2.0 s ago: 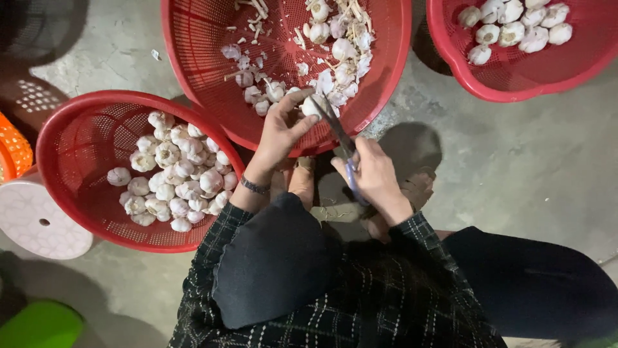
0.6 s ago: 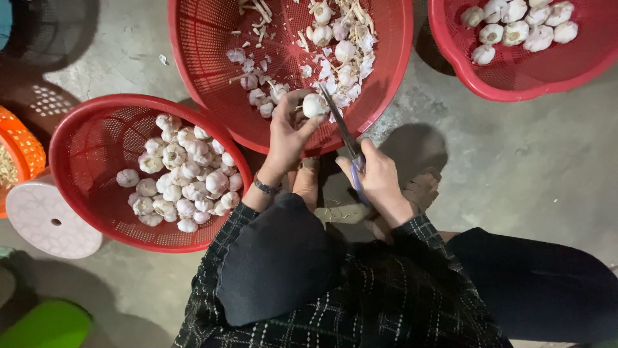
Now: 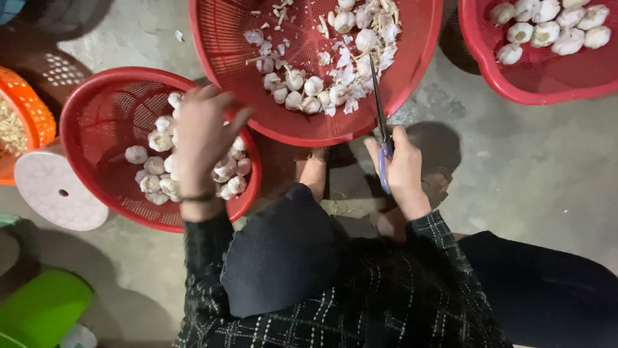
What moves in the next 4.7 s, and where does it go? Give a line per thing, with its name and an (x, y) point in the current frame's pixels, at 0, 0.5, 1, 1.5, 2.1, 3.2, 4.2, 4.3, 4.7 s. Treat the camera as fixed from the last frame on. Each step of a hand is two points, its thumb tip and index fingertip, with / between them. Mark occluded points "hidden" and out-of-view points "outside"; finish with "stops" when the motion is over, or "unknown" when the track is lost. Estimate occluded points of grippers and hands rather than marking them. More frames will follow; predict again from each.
scissors with lavender handles: (383, 131) (370, 134) (356, 133) (360, 143) (355, 140) (391, 119) (391, 112) (391, 112) (391, 119)
white garlic bulb: (313, 86) (313, 71) (323, 99) (326, 100) (326, 109) (344, 112) (368, 131) (368, 132) (365, 139)
left hand: (260, 110)/(246, 106) (308, 77)/(317, 55) (317, 97)/(323, 89) (330, 104)/(323, 92) (330, 107)/(329, 103) (349, 126)/(354, 90) (361, 146)/(369, 126) (362, 147)/(367, 128) (358, 144)/(359, 137)
right hand: (364, 141)/(382, 137) (360, 150)/(373, 140) (344, 154)/(363, 136) (345, 157)/(359, 150) (345, 158)/(362, 150) (371, 128)/(375, 132) (383, 122)/(370, 127) (380, 125)/(372, 123) (375, 132)/(372, 127)

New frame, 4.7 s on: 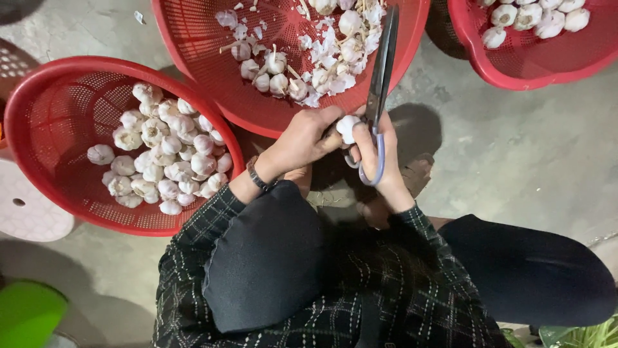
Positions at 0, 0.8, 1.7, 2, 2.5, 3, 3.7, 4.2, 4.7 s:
scissors with lavender handles: (375, 106) (374, 98) (336, 114) (331, 117) (344, 118) (338, 118) (337, 114) (362, 106) (369, 110)
white garlic bulb: (349, 129) (129, 14) hidden hidden hidden hidden hidden hidden hidden
white garlic bulb: hidden hidden (291, 69) (293, 90) hidden hidden hidden hidden hidden
white garlic bulb: hidden hidden hidden hidden hidden (240, 26) (305, 85) (407, 38) hidden
off-white garlic bulb: hidden hidden hidden hidden hidden (235, 55) (342, 24) outside hidden
left hand: (342, 133)/(343, 126) (179, 32)/(181, 19) (303, 84)/(288, 43) (307, 106)/(301, 86) (240, 64)/(234, 55) (233, 22)/(245, 16) (310, 89)/(310, 73) (362, 29)/outside (321, 10)/outside
right hand: (359, 121)/(356, 116) (365, 109)/(354, 107) (328, 140)/(346, 121) (320, 142)/(341, 115) (330, 137)/(349, 124) (329, 138)/(341, 123) (324, 135)/(345, 116) (349, 120)/(365, 119) (353, 121)/(367, 120)

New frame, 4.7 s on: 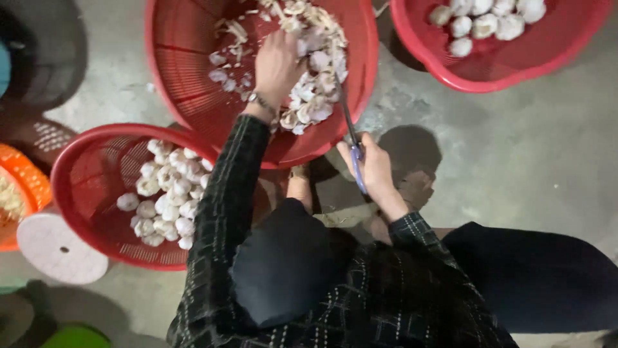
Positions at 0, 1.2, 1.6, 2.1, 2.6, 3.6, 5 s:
scissors with lavender handles: (353, 138) (346, 146) (364, 139) (345, 134) (355, 139) (363, 139) (334, 141)
small white garlic bulb: hidden (303, 109) (563, 9) hidden hidden hidden hidden
pinkish garlic bulb: hidden hidden hidden (317, 103) (306, 103) (476, 46) (476, 46)
small cream garlic bulb: hidden hidden hidden (296, 21) (296, 21) hidden (301, 101)
left hand: (301, 58)/(292, 38) (315, 115)/(307, 97) (317, 54)/(321, 41) (330, 117)/(326, 95) (314, 111)/(314, 88) (295, 30)/(310, 12) (307, 114)/(296, 87)
right hand: (340, 150)/(354, 147) (334, 156)/(352, 157) (346, 148)/(364, 145) (335, 154)/(357, 135) (337, 153)/(355, 143) (348, 150)/(361, 145) (328, 163)/(341, 137)

